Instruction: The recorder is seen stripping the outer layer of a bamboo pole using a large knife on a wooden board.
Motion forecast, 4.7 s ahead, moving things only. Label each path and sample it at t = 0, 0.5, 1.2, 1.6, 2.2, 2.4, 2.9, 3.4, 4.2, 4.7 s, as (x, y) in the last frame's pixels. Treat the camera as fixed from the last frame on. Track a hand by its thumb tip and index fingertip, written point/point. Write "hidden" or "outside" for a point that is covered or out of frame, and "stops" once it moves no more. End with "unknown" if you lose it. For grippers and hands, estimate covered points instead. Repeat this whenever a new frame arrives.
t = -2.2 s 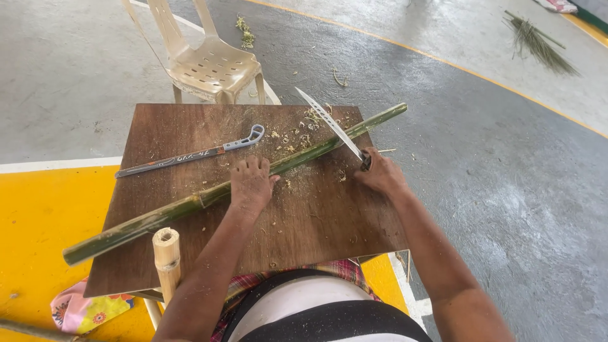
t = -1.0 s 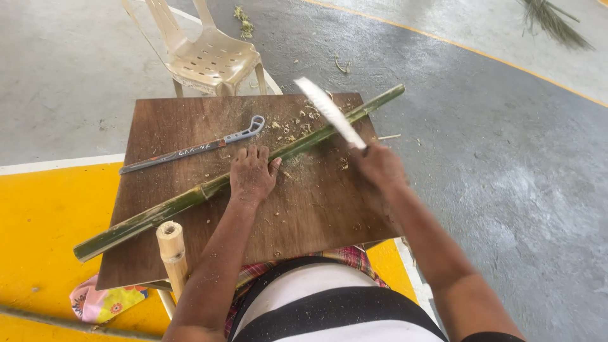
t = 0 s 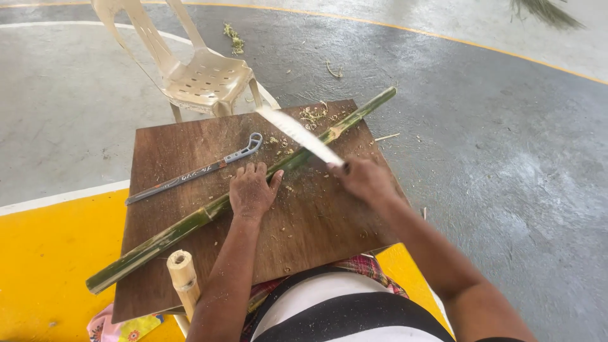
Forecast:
long green bamboo pole: (226, 202) (228, 199) (228, 198) (229, 197) (230, 195) (229, 195) (231, 196) (227, 190) (228, 192) (229, 196)
large knife with perforated blade: (308, 141) (297, 142) (294, 142) (286, 152) (335, 125) (325, 132) (337, 125) (345, 125) (346, 127) (356, 122)
right hand: (337, 163)/(347, 166) (325, 165)/(338, 168) (323, 166)/(337, 171) (322, 168)/(339, 166) (351, 153)/(365, 162) (348, 157)/(362, 162) (355, 153)/(369, 154) (361, 152)/(374, 148) (359, 154)/(372, 149) (368, 149)/(382, 157)

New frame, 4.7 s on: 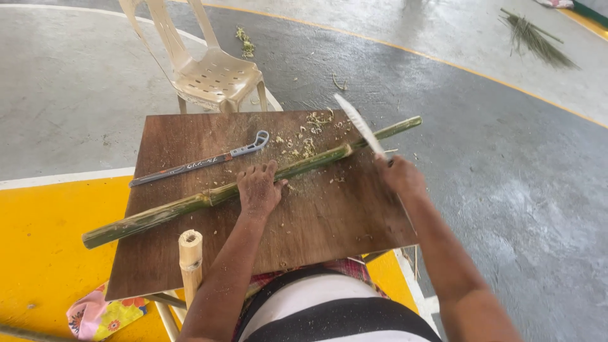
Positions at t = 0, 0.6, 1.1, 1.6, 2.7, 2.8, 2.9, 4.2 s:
large knife with perforated blade: (364, 130) (364, 131) (334, 136) (332, 141) (356, 124) (314, 143) (292, 158) (305, 146)
right hand: (373, 157)/(386, 166) (371, 160)/(383, 169) (349, 166)/(363, 171) (352, 170)/(364, 173) (368, 154)/(377, 166) (338, 171)/(350, 177) (319, 184)/(333, 188) (329, 170)/(342, 168)

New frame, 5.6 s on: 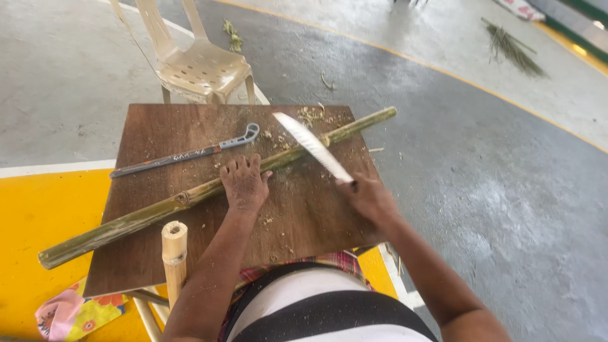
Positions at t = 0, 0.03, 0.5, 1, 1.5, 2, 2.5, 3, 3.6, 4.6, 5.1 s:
large knife with perforated blade: (318, 151) (307, 157) (345, 139) (349, 143) (290, 162) (288, 157) (292, 140) (313, 131) (337, 125) (319, 134) (306, 143)
right hand: (344, 181)/(358, 185) (338, 185)/(352, 188) (355, 166)/(370, 160) (359, 192)/(378, 166) (322, 195)/(335, 189) (329, 182)/(342, 182) (323, 170)/(337, 172) (338, 163)/(349, 167) (350, 156)/(359, 163) (336, 167)/(348, 174) (331, 168)/(345, 174)

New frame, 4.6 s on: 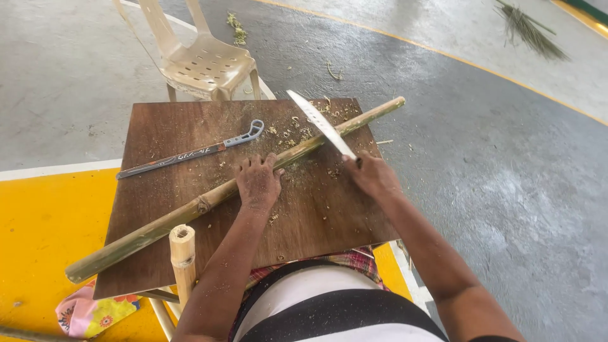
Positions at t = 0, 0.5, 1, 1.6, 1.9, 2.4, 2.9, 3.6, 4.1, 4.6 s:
large knife with perforated blade: (327, 129) (314, 138) (305, 150) (302, 155) (323, 136) (347, 122) (294, 147) (335, 122) (319, 134) (322, 134)
right hand: (344, 163)/(357, 169) (339, 164)/(354, 170) (337, 178)/(348, 179) (331, 184)/(346, 176) (345, 161)/(356, 162) (362, 147)/(374, 148) (326, 171)/(340, 175) (350, 152)/(361, 160) (341, 163)/(353, 162) (342, 163)/(355, 168)

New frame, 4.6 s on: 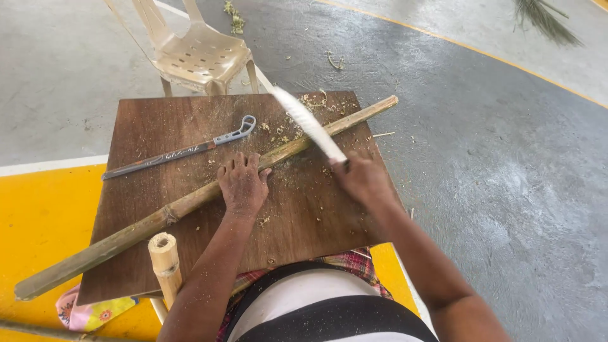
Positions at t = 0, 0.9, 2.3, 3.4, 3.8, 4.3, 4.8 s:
large knife with perforated blade: (314, 130) (351, 113) (329, 107) (284, 133) (307, 122) (343, 112) (327, 116)
right hand: (336, 160)/(350, 165) (361, 144)/(378, 147) (337, 140)/(350, 152) (313, 161)/(328, 168) (332, 158)/(339, 155) (355, 137)/(367, 141) (344, 148)/(354, 159)

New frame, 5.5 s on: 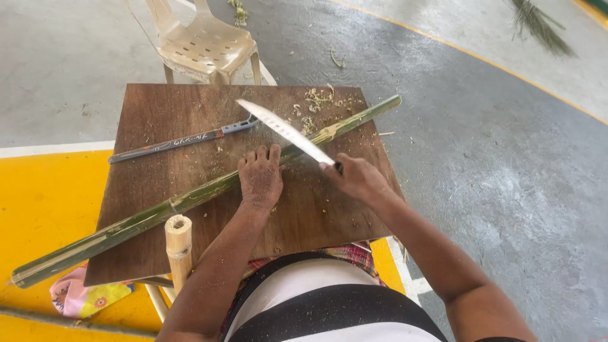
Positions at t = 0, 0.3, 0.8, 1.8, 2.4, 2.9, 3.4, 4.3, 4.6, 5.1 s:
long green bamboo pole: (227, 181) (228, 182) (230, 184) (231, 185) (231, 183) (229, 184) (227, 173) (247, 157) (271, 155) (285, 145)
large knife with perforated blade: (294, 137) (311, 123) (312, 131) (336, 120) (326, 119) (303, 144) (363, 125) (351, 141) (355, 141) (355, 135)
left hand: (280, 169)/(273, 150) (287, 166)/(275, 153) (287, 168)/(277, 151) (287, 170)/(274, 153) (286, 171)/(274, 155) (287, 167)/(272, 150) (283, 156)/(279, 140) (291, 147)/(282, 132) (297, 159)/(289, 130) (242, 185)/(238, 168)
right hand: (327, 164)/(338, 166) (332, 153)/(346, 154) (341, 161)/(353, 163) (353, 153)/(362, 162) (347, 157)/(353, 162) (342, 170)/(349, 171) (382, 163)/(391, 175) (365, 176)/(385, 171) (366, 175)/(384, 173) (364, 168)/(381, 165)

